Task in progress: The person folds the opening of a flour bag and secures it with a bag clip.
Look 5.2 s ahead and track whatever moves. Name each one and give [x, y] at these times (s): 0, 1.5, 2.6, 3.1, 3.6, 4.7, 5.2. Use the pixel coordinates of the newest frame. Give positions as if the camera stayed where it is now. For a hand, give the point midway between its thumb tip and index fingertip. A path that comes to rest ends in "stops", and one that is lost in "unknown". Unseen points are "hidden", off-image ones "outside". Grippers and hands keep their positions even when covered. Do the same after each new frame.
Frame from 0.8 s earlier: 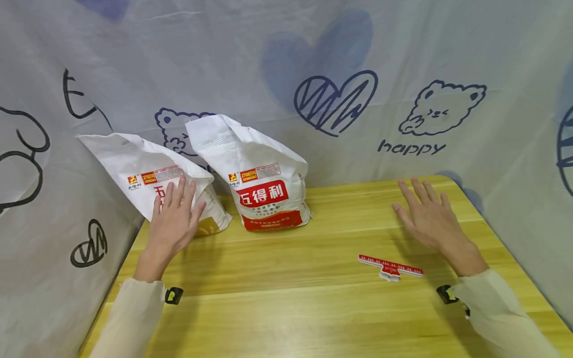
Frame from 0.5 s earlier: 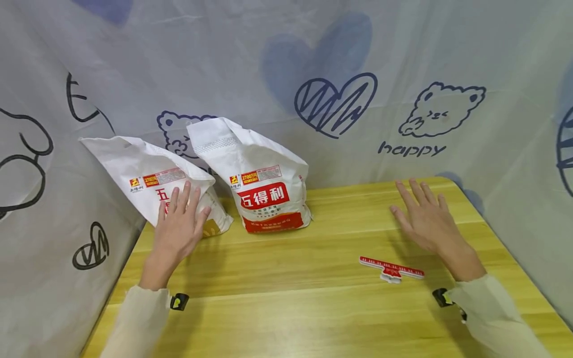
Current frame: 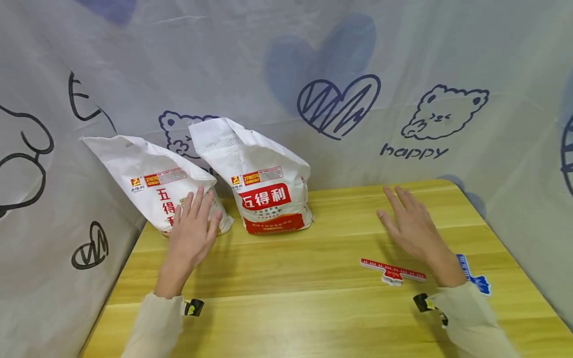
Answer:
left hand: [218, 201] [236, 197] [241, 195] [242, 194] [244, 193] [247, 196] [252, 198]
right hand: [375, 198] [317, 201] [294, 192] [291, 192] [289, 192] [290, 195] [295, 197]

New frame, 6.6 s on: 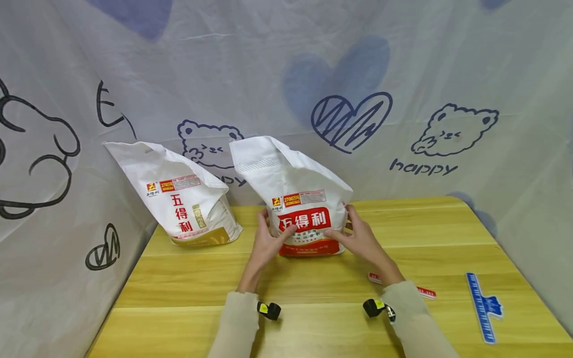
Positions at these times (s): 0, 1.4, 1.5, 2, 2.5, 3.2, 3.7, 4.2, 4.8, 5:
white flour bag with red label: [301, 206] [310, 208] stops
left hand: [283, 214] [291, 216] [291, 216] [287, 209] [276, 195] [299, 164] [307, 159] [308, 158] [311, 163] [312, 167]
right hand: [326, 215] [337, 218] [337, 218] [347, 202] [351, 192] [348, 187] stops

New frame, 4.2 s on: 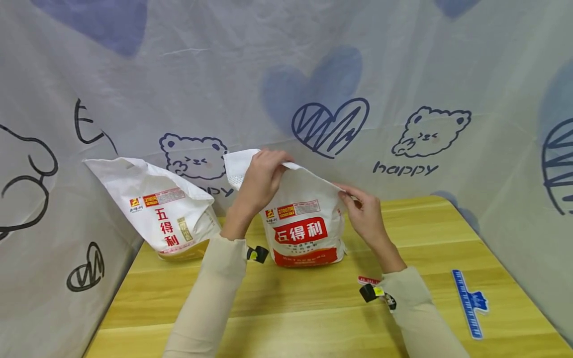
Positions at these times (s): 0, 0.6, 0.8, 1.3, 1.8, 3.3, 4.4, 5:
left hand: [290, 165] [292, 170] stops
right hand: [333, 189] [333, 192] [330, 191] [326, 192] [328, 191] [342, 200] [353, 239] [362, 259]

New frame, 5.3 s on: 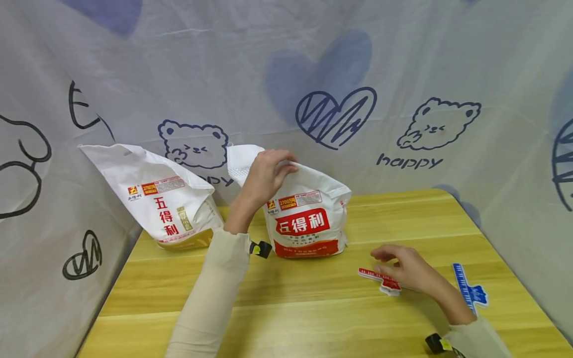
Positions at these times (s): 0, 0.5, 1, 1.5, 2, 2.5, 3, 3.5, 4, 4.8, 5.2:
red bag clip: [390, 281] [391, 281] [389, 282] [389, 282] [388, 281] [389, 265] [395, 254] [394, 247] [398, 246] [397, 255] [398, 251]
right hand: [366, 257] [369, 271] [371, 278] [375, 279] [376, 282] [378, 269] [383, 260] [390, 252] [394, 245] [396, 240] [397, 237]

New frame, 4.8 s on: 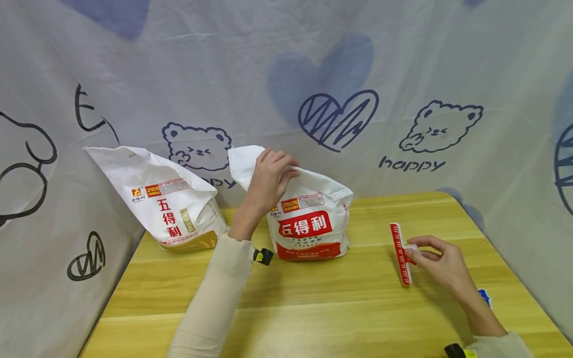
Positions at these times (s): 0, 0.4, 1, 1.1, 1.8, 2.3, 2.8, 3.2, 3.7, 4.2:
red bag clip: [402, 255] [402, 250] [401, 245] [400, 245] [394, 232] [394, 222] [394, 218] [389, 212] [386, 202] [385, 190]
right hand: [399, 242] [400, 240] [399, 238] [399, 239] [394, 231] [393, 218] [393, 214] [389, 209] [387, 200] [387, 186]

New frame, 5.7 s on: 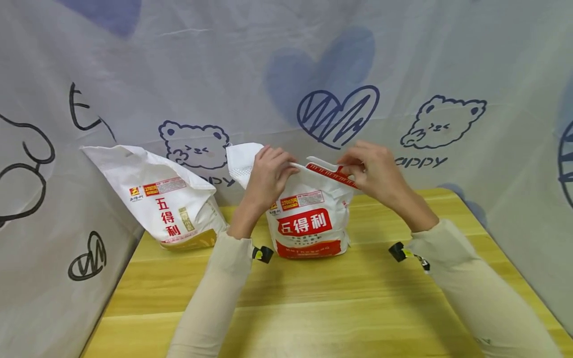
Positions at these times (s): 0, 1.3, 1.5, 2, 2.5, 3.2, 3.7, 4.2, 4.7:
red bag clip: [333, 173] [323, 181] stops
left hand: [296, 167] [293, 162] [294, 162] [293, 162] [294, 165] [293, 162] [288, 165] [269, 173] [245, 190]
right hand: [340, 168] [323, 172] [323, 173] [322, 173] [322, 174] [324, 176] [325, 182] [333, 187] [337, 201]

